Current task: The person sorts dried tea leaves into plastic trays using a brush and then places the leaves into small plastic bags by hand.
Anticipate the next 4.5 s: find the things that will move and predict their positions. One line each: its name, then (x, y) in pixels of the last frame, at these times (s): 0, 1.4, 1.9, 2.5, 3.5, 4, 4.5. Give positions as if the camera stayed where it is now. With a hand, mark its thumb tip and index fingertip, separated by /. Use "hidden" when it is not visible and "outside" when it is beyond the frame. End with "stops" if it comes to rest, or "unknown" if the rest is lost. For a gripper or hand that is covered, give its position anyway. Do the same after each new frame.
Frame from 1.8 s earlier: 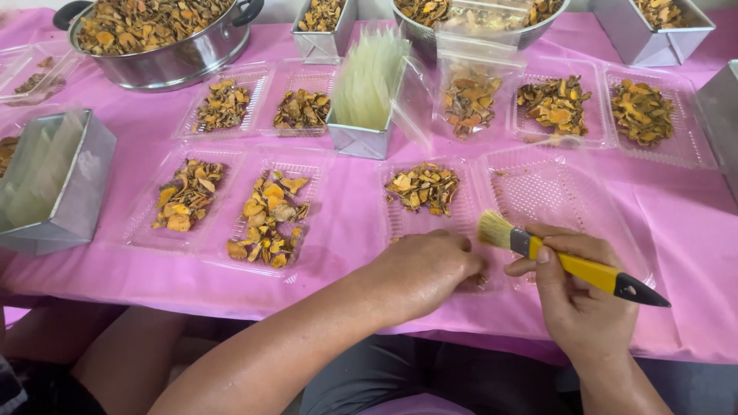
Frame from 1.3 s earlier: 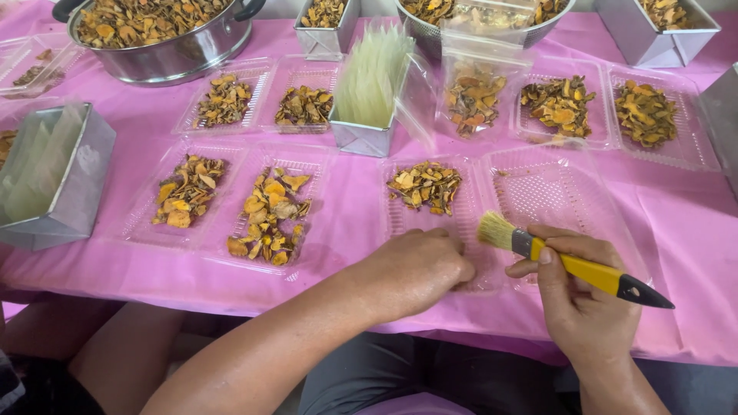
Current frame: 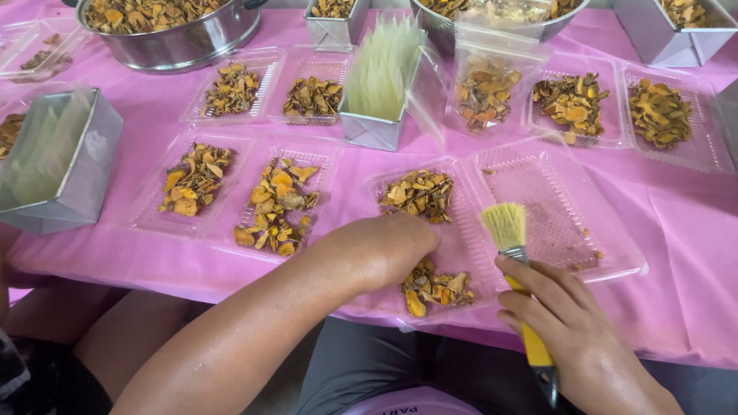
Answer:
yellow-handled paintbrush: (524, 302) (490, 282) (491, 280) (491, 282) (599, 283) (604, 251) (585, 252)
clear plastic clamshell tray: (484, 231) (508, 221) stops
left hand: (431, 252)/(433, 266) (441, 270)/(431, 284) (428, 259)/(424, 272) (425, 263)/(422, 268) (457, 233)/(460, 215) (465, 228)/(464, 215) (450, 219)/(451, 203)
right hand: (514, 323)/(501, 305) (474, 286)/(473, 281) (476, 285)/(471, 280) (473, 286)/(475, 281) (575, 265)/(564, 250) (586, 235)/(575, 229) (561, 236)/(543, 234)

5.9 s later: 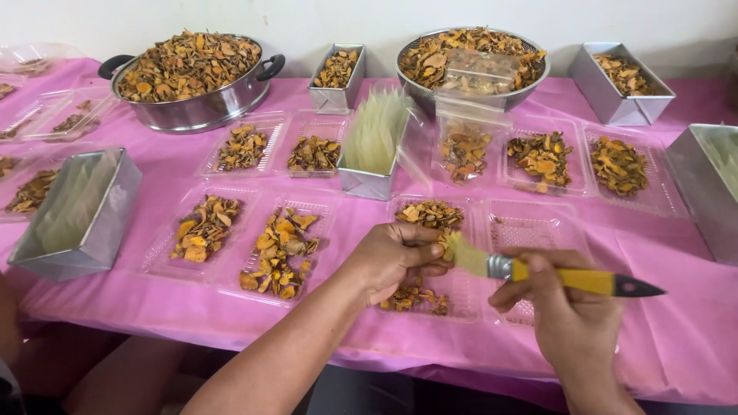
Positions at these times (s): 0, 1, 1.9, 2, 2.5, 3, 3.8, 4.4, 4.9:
yellow-handled paintbrush: (553, 276) (581, 264) (574, 289) (577, 294) (578, 303) (516, 318) stops
pinch of dried orange slices: (444, 247) (437, 254) (437, 209) (432, 202) hidden hidden hidden hidden hidden
left hand: (441, 251)/(446, 236) (432, 258)/(437, 241) (436, 207)/(438, 207) (424, 197)/(432, 207) (419, 231)/(424, 237) (393, 274)/(405, 290) (420, 311)/(411, 325) (408, 301)/(408, 308) (375, 289)/(397, 299)
right hand: (531, 259)/(519, 264) (574, 257)/(557, 246) (553, 271)/(537, 258) (553, 278)/(542, 262) (551, 284)/(537, 269) (489, 309)/(491, 304) stops

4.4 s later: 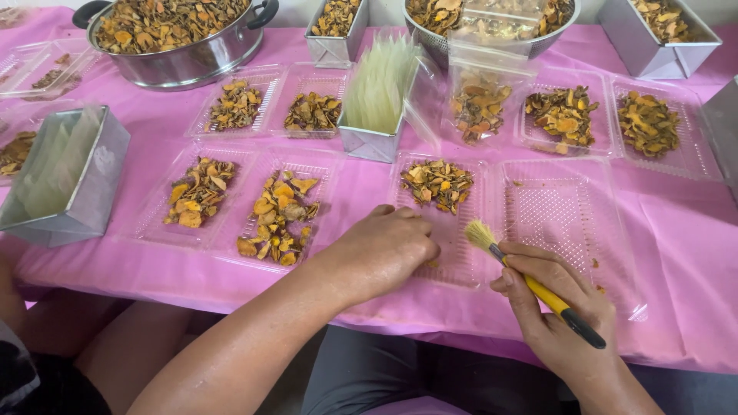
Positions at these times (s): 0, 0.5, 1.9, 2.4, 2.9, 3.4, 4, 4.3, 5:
yellow-handled paintbrush: (535, 287) (534, 285) (473, 192) (534, 204) (541, 221) (540, 229) (547, 233) (551, 236) (553, 300)
left hand: (414, 268)/(414, 275) (379, 256)/(402, 266) (391, 255)/(409, 262) (415, 265)/(406, 279) (403, 270)/(430, 270) (415, 264)/(409, 263) (420, 268)/(413, 264) (418, 264)/(414, 256) (444, 251)/(453, 245)
right hand: (504, 274)/(503, 272) (505, 272)/(504, 271) (461, 192)/(448, 187) (507, 199)/(495, 189) (514, 217)/(506, 203) (512, 225)/(503, 211) (517, 228)/(508, 215) (521, 230)/(512, 214) (530, 290)/(520, 278)

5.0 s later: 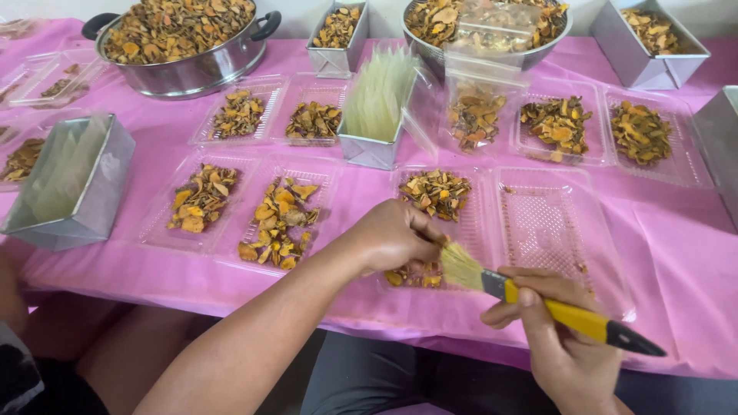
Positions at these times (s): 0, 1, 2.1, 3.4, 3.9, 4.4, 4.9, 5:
yellow-handled paintbrush: (547, 304) (587, 248) (592, 278) (610, 276) (605, 276) (573, 273) (566, 272) (564, 272)
pinch of dried orange slices: (445, 244) (443, 239) (436, 192) hidden hidden hidden hidden hidden
left hand: (441, 257)/(449, 251) (446, 232)/(444, 222) (439, 192)/(438, 177) (468, 178)/(448, 177) (454, 204)/(435, 219) (410, 258)/(416, 253) (363, 279)/(381, 292) (361, 290)/(388, 293)
right hand: (525, 295)/(515, 284) (569, 236)/(558, 230) (569, 264)/(555, 257) (591, 254)/(573, 241) (577, 258)/(567, 251) (550, 257)/(536, 245) (544, 258)/(535, 249) (542, 257)/(532, 246)

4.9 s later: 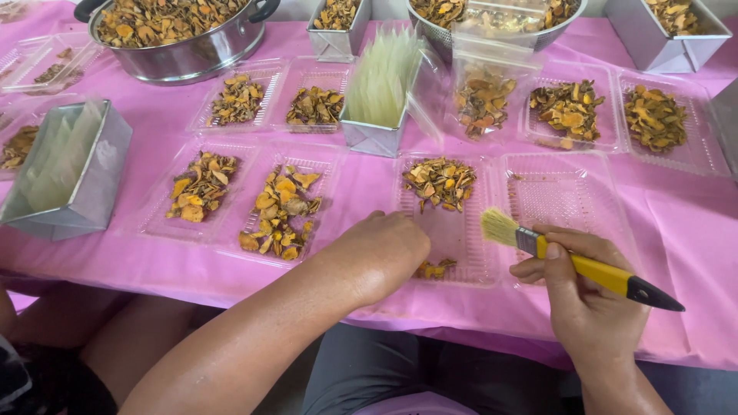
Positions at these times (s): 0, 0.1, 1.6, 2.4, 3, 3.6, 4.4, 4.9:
yellow-handled paintbrush: (578, 263) (576, 262) (569, 264) (577, 267) (616, 261) (575, 267) (612, 250) (633, 264)
pinch of dried orange slices: hidden hidden hidden hidden (451, 210) (455, 219) (459, 200) (462, 153)
left hand: (366, 268)/(386, 281) (364, 279)/(393, 283) (430, 278)/(427, 288) (414, 276)/(420, 287) (460, 224)/(460, 218) (467, 222)/(463, 219) (469, 200)/(465, 198) (436, 152)/(463, 163)
right hand: (555, 248)/(546, 238) (553, 246)/(542, 235) (546, 247)/(536, 238) (552, 250)/(540, 235) (598, 243)/(585, 231) (548, 252)/(531, 247) (588, 230)/(579, 222) (607, 240)/(589, 228)

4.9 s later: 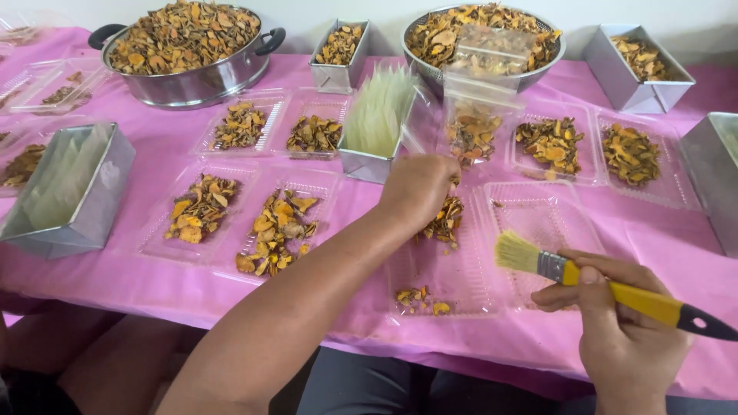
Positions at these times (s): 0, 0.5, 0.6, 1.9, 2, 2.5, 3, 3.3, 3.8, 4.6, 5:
yellow-handled paintbrush: (611, 289) (608, 288) (608, 287) (533, 288) (531, 288) (529, 288) (529, 288) (529, 290) (534, 289) (570, 275) (591, 297)
pinch of dried orange slices: hidden hidden hidden hidden hidden hidden hidden hidden hidden (456, 237) (429, 196)
left hand: (429, 180)/(454, 191) (439, 208)/(453, 215) (447, 213)/(446, 222) (407, 297)/(408, 300) (436, 293)/(423, 287) (428, 316)/(421, 321) (428, 315)/(418, 308) (425, 324)/(415, 330) (425, 306)/(415, 324) (453, 243)/(457, 230) (438, 200)/(442, 193)
right hand: (587, 267)/(571, 255) (581, 267)/(566, 256) (580, 268)/(565, 257) (510, 278)/(504, 265) (508, 278)/(502, 269) (507, 278)/(500, 268) (506, 278)/(500, 269) (506, 278)/(500, 269) (512, 278)/(504, 270) (555, 267)/(545, 262) (567, 279)/(556, 269)

